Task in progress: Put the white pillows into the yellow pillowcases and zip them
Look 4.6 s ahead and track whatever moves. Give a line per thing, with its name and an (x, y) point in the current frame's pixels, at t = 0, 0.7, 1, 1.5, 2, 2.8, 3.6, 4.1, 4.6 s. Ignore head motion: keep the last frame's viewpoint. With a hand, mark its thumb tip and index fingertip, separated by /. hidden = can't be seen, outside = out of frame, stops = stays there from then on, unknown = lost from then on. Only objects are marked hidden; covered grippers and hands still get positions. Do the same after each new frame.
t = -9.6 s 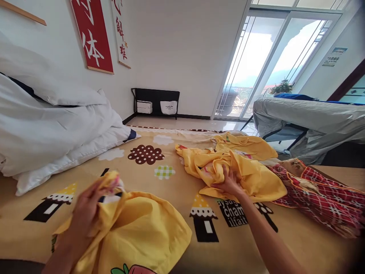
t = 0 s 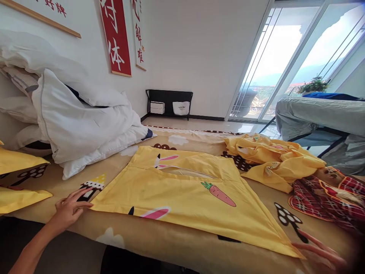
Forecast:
yellow pillowcase with carrot print: (185, 194) (185, 194) (185, 194) (185, 194) (185, 194) (185, 194) (185, 194) (185, 194) (183, 178)
left hand: (83, 203)/(90, 203) (140, 196)/(138, 185) (121, 195)/(122, 184) (151, 186)/(149, 176) (167, 187)/(170, 176) (131, 190)/(130, 176) (141, 185)/(144, 178) (152, 163)/(153, 159) (147, 146)/(143, 148)
right hand: (308, 246)/(294, 240) (238, 220)/(239, 205) (252, 219)/(248, 208) (221, 194)/(221, 186) (190, 194)/(189, 183) (225, 207)/(219, 195) (248, 205)/(246, 196) (216, 174)/(216, 170) (228, 156)/(229, 161)

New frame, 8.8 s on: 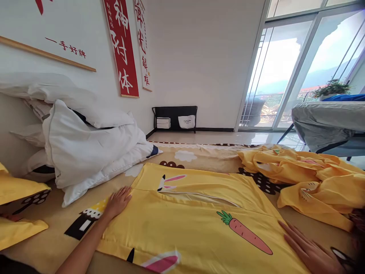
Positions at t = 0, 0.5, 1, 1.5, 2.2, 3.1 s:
left hand: (129, 197)/(130, 189) (104, 224)/(99, 227) (129, 214)/(134, 203) (169, 202)/(165, 191) (164, 198)/(162, 188) (209, 235)/(208, 217)

